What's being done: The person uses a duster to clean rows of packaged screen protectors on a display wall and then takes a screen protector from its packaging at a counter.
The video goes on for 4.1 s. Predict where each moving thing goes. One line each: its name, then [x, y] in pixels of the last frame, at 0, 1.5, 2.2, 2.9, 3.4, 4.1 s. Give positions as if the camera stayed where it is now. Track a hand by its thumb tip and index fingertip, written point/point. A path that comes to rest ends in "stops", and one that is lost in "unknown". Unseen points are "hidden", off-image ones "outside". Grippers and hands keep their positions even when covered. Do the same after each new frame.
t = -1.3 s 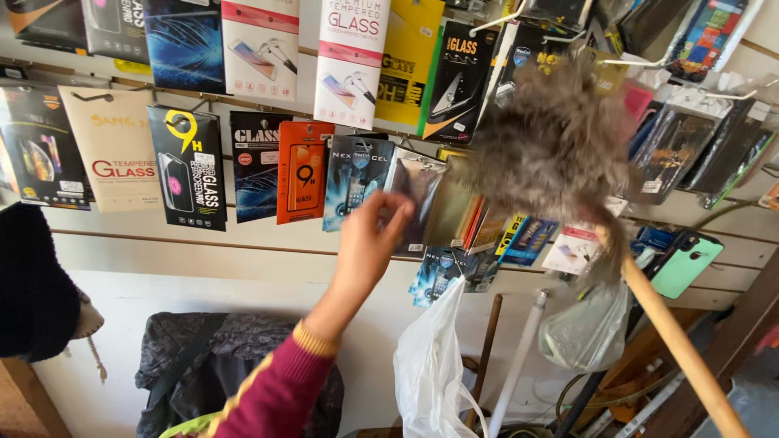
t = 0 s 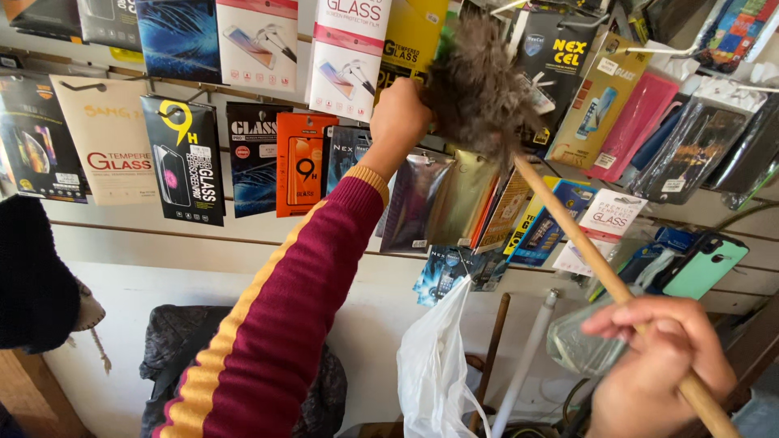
feather duster with wooden handle: [542, 192] [637, 171] [619, 159] [662, 218] [758, 257] [741, 169]
gold glass screen protector pack: [596, 109] [596, 109] [596, 109] [587, 92] [580, 81] [553, 127]
left hand: [417, 111]/[429, 103] [485, 115]/[481, 108] [489, 131]/[476, 119] [488, 112]/[480, 98] [559, 125]/[535, 106] [537, 130]/[523, 125]
right hand: [658, 326]/[619, 316] [729, 302]/[698, 287] [712, 291]/[675, 279] outside outside outside

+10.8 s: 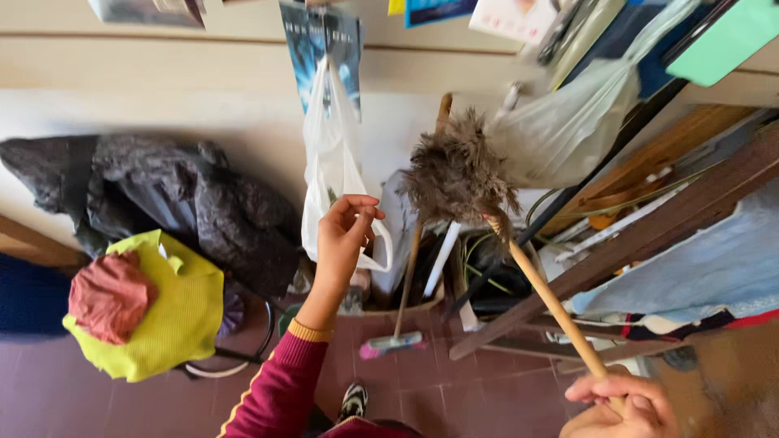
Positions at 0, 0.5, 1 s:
feather duster with wooden handle: [509, 243] [476, 271] [453, 319]
left hand: [369, 207]/[375, 205] [381, 252]/[388, 253] [365, 299]/[370, 300]
right hand: [635, 397]/[603, 390] [576, 393]/[546, 386] [508, 433]/[487, 426]

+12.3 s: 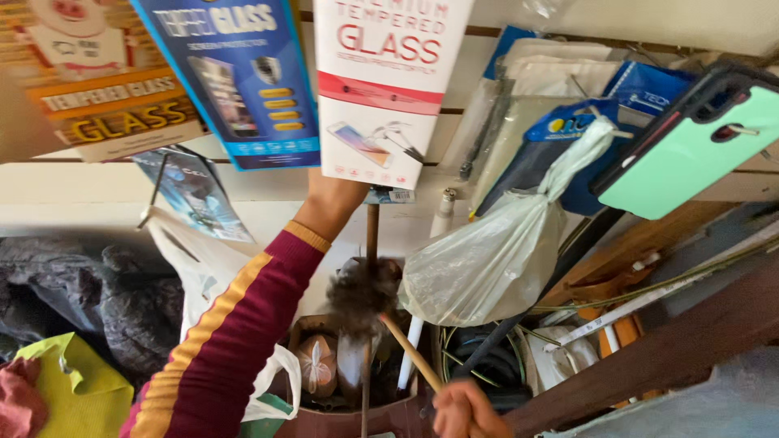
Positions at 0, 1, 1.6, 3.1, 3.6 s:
feather duster with wooden handle: [389, 325] [310, 300] [318, 330] [317, 392] [290, 390]
blue-black NexCel screen protector pack: [387, 192] [300, 193] [233, 228] stops
left hand: [334, 129]/[342, 124] [305, 182]/[315, 177] [279, 222]/[268, 203] [160, 269]/[152, 265] [163, 182]/[156, 159]
right hand: [456, 393]/[438, 404] [376, 308]/[354, 329] [414, 371]/[381, 394] outside outside

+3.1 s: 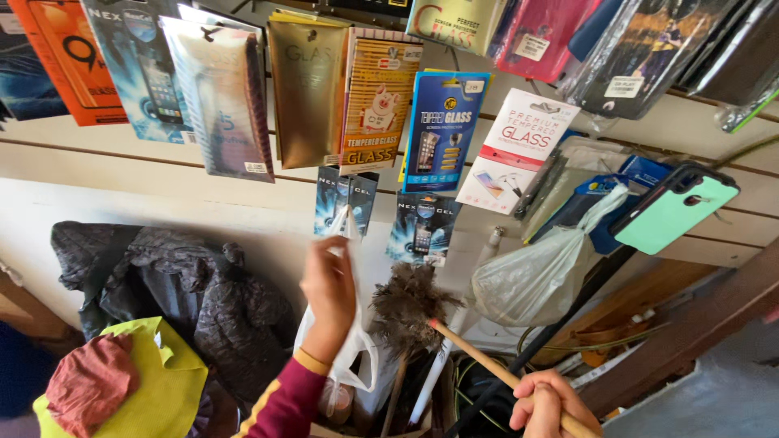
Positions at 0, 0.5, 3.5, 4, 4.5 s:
feather duster with wooden handle: [448, 335] [429, 333] hidden hidden [306, 340]
left hand: [341, 248]/[342, 244] [321, 196]/[317, 181] [375, 17]/outside [285, 327]/[277, 317] [312, 406]/[336, 406]
right hand: [540, 391]/[513, 400] [518, 382]/[492, 395] unknown

